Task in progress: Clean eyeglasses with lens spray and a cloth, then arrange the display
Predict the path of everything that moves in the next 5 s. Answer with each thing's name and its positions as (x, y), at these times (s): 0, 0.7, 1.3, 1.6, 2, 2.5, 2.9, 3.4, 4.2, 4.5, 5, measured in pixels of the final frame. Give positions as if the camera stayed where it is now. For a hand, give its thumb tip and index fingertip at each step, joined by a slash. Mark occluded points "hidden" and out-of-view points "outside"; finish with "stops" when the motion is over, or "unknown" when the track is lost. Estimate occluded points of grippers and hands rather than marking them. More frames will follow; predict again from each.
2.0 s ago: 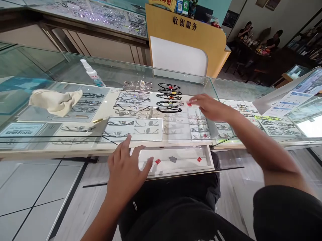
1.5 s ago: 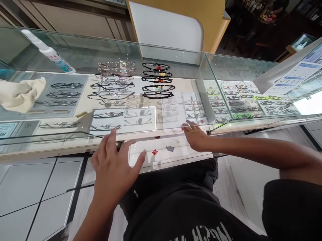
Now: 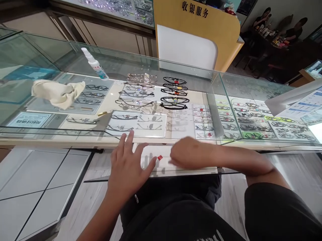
black-framed glasses: (174, 106) (172, 113) (183, 141) (182, 134) stops
black oval-framed glasses: (175, 100) (172, 108) (183, 136) (182, 130) (183, 128) stops
black glasses with red tag: (174, 92) (174, 92) (174, 92) (174, 92) (174, 92) (174, 92) (174, 92) (172, 91) (173, 91) (175, 90) (175, 136)
black glasses with yellow tag: (176, 87) (176, 87) (176, 87) (176, 87) (176, 87) (176, 87) (176, 87) (176, 87) (173, 87) (175, 87) (176, 134)
right hand: (170, 159)/(178, 158) (176, 114)/(178, 114) (185, 142)/(187, 142) (183, 136)/(184, 135) (182, 137)/(183, 133) (180, 132)/(182, 130) (169, 154)/(182, 157) (173, 91)/(175, 93) (175, 92)/(178, 95) (176, 91)/(178, 92) (184, 139)/(184, 141)

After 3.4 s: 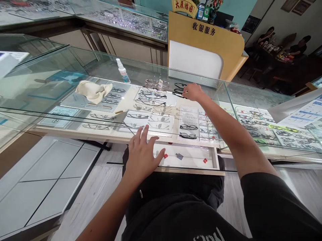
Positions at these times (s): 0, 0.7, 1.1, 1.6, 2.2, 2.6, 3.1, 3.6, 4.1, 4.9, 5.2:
black glasses with red tag: (181, 94) (182, 95) (184, 94) (184, 129) (186, 128) (186, 119) stops
black glasses with yellow tag: (182, 90) (183, 91) (185, 91) (185, 126) (187, 125) (188, 115) (189, 115) (189, 115) (189, 113) stops
right hand: (182, 95)/(184, 96) (184, 95)/(186, 98) (184, 95)/(186, 96) (191, 132)/(191, 135) (187, 129)/(187, 130) (188, 119)/(187, 119) (189, 119)/(188, 120) (188, 118)/(189, 118) (185, 118)/(188, 117) (181, 121)/(181, 121) unknown

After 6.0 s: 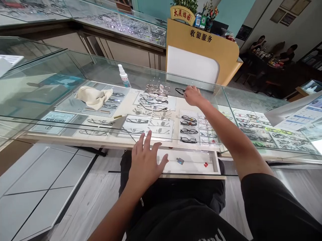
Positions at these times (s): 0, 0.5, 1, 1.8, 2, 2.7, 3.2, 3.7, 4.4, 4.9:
black glasses with red tag: (185, 92) (186, 159) (189, 115) stops
thin dark metal glasses: (152, 108) (152, 108) (152, 108) (152, 108) (152, 108) (152, 108) (152, 108) (152, 108) (157, 108) (164, 131)
thin dark metal glasses: (154, 101) (154, 101) (154, 101) (154, 101) (154, 101) (154, 101) (154, 101) (154, 101) (158, 103) (166, 125)
left hand: (165, 153)/(161, 145) (166, 154)/(161, 146) (165, 154)/(161, 147) (166, 152)/(161, 146) (166, 153)/(161, 146) (166, 153)/(161, 146) (166, 153)/(161, 146) (154, 139)/(155, 135) (153, 107)/(153, 108) unknown
right hand: (184, 94)/(185, 99) (191, 169)/(187, 165) (185, 121)/(188, 116) (187, 115)/(187, 114) (190, 117)/(189, 116) (191, 118)/(189, 119) (181, 119)/(181, 119) (165, 166)/(170, 167) (212, 154)/(207, 156) (221, 125)/(218, 128)

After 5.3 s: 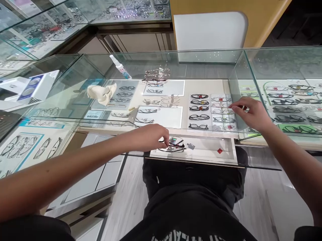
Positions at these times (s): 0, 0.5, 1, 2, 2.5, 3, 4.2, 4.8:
thin dark metal glasses: (170, 148) (174, 143) (170, 120) (169, 124) stops
thin dark metal glasses: (171, 143) (173, 138) (170, 115) (170, 111) stops
brown-framed glasses: (154, 81) (154, 81) (154, 81) (154, 81) (154, 81) (154, 81) (154, 81) (148, 82)
left hand: (166, 145)/(166, 148) (168, 137)/(171, 140) (167, 118)/(169, 120) (172, 119)/(171, 116) (175, 119)/(173, 115) (176, 118)/(172, 116) (159, 145)/(161, 139) (162, 151)/(163, 144)
right hand: (233, 107)/(229, 110) (233, 107)/(230, 110) (233, 107)/(230, 110) (233, 106)/(229, 109) (233, 105)/(230, 110) (233, 106)/(230, 110) (162, 75)/(163, 78) (149, 84)/(156, 82)

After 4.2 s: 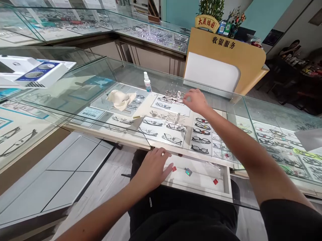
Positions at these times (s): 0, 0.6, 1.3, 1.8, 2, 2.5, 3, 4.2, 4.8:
brown-framed glasses: (171, 100) (166, 100) (172, 160) (181, 142) (179, 126) (177, 118) stops
thin wire-framed glasses: (173, 96) (169, 97) (174, 154) (181, 137) (179, 122) (178, 115) (177, 115) (179, 111) (178, 110)
left hand: (171, 162)/(171, 157) (173, 170)/(172, 163) (162, 162)/(166, 158) (163, 158)/(152, 138) (164, 156)/(149, 138) (164, 153)/(146, 136) (163, 147)/(145, 134) stops
right hand: (185, 100)/(184, 102) (169, 102)/(175, 102) (181, 165)/(182, 163) (184, 143)/(183, 145) (181, 129)/(179, 130) (178, 120)/(177, 121) (176, 119)/(176, 120) stops

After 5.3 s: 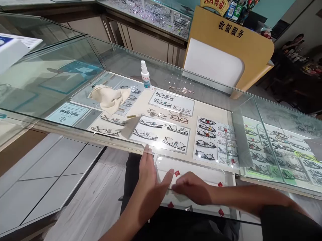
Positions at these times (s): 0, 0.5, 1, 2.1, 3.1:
rose-gold metal glasses: (182, 90) (183, 90) (182, 173) (184, 105) (183, 103)
right hand: (170, 185)/(191, 191) (177, 97)/(181, 100) (205, 192)/(189, 178) (177, 107)/(183, 103) (165, 112)/(168, 106)

